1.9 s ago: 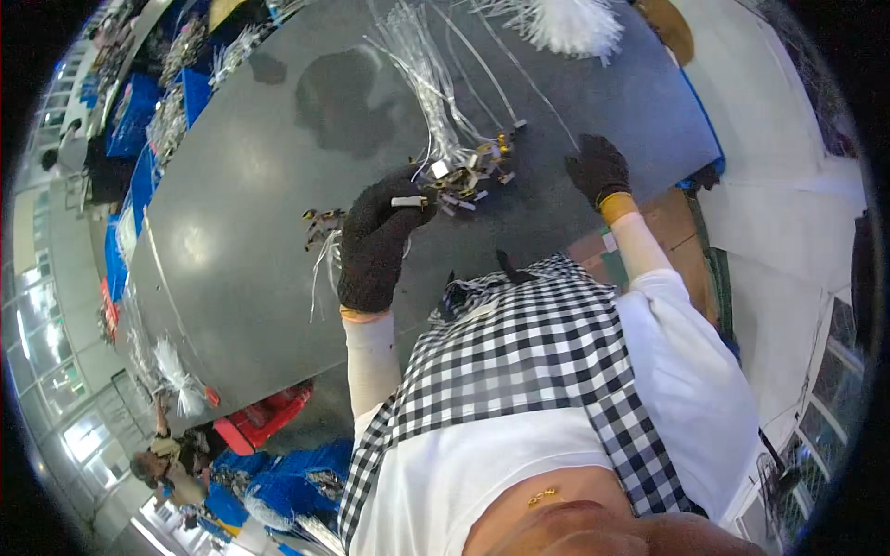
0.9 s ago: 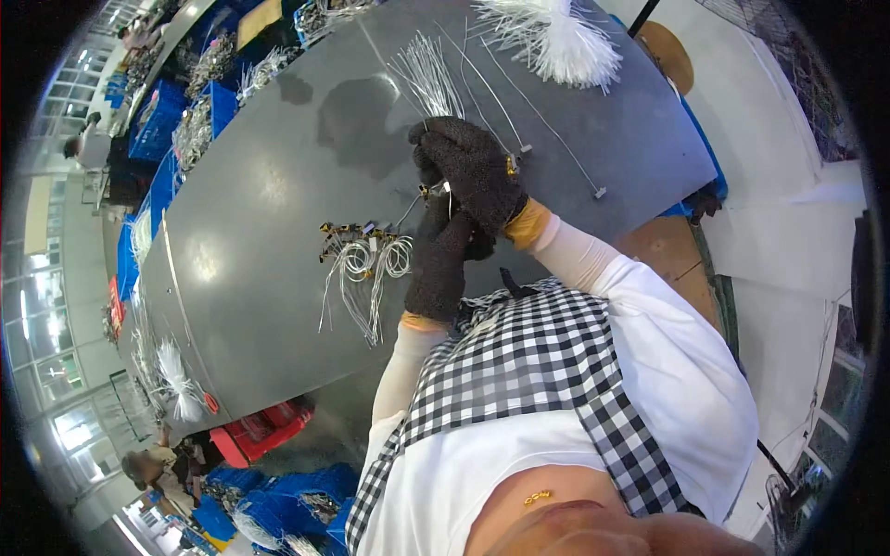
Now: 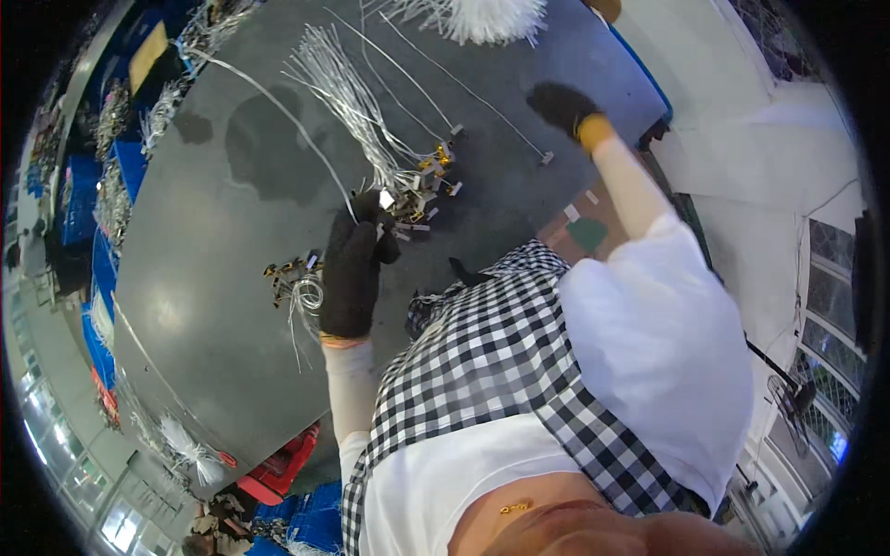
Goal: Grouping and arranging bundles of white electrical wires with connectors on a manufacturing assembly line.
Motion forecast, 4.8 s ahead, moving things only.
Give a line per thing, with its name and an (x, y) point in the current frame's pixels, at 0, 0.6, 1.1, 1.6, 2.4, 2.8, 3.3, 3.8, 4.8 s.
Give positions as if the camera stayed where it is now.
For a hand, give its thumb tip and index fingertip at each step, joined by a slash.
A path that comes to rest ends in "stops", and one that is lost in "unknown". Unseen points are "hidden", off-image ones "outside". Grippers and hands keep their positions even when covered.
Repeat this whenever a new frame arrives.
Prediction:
white wire with gold connector: (282, 108) (298, 114) (250, 205) (269, 178) (280, 186) (316, 192) (278, 197) (353, 198) (314, 182)
white wire with gold connector: (469, 90) (474, 88) (422, 116) (411, 173) (417, 194) (412, 208) (338, 173) (380, 180) (339, 168)
left hand: (387, 227)/(386, 198) (413, 209)/(405, 173) (398, 251)/(351, 207) (419, 255)/(378, 208) (423, 262)/(386, 220) (419, 259)/(368, 213) (417, 252)/(371, 207) (423, 248)/(379, 203) (419, 247)/(380, 204)
right hand: (539, 104)/(532, 91) (493, 158)/(482, 152) (414, 242)/(386, 200) (430, 245)/(403, 204) (433, 250)/(401, 211) (430, 252)/(397, 220) (428, 249)/(395, 214) (425, 241)/(397, 207) (421, 240)/(390, 198)

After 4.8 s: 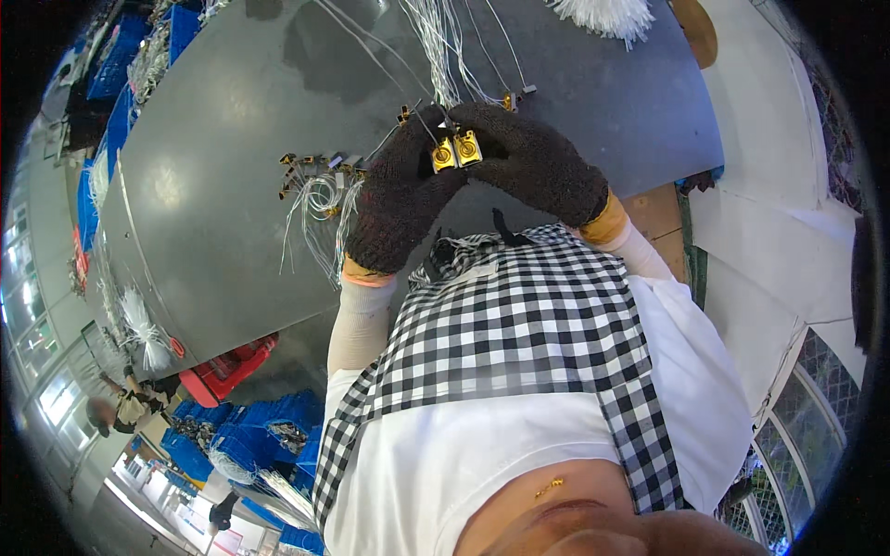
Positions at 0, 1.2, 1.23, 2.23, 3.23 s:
white wire with gold connector: (384, 69) (380, 69) (380, 70) outside (423, 75)
white wire with gold connector: (410, 71) (397, 73) (397, 74) outside (442, 74)
left hand: (465, 173)/(441, 116) (469, 176)/(457, 129) (469, 176)/(458, 131) (488, 176)/(488, 142) (468, 179)/(472, 163)
right hand: (470, 167)/(454, 114) (470, 173)/(456, 120) (470, 173)/(456, 118) (472, 183)/(456, 157) (460, 196)/(444, 158)

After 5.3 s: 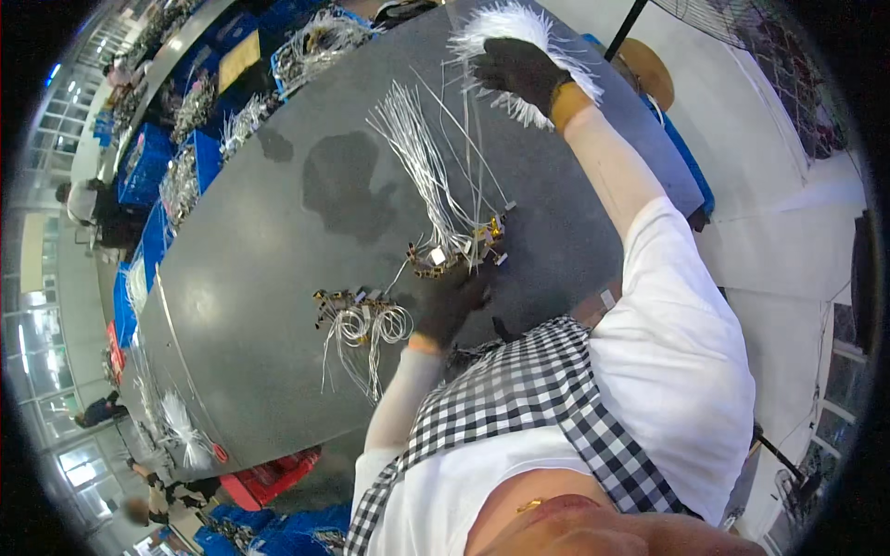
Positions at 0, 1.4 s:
left hand: (481, 293)/(484, 276) (380, 297)/(375, 287)
right hand: (481, 56)/(474, 60) (531, 214)/(524, 203)

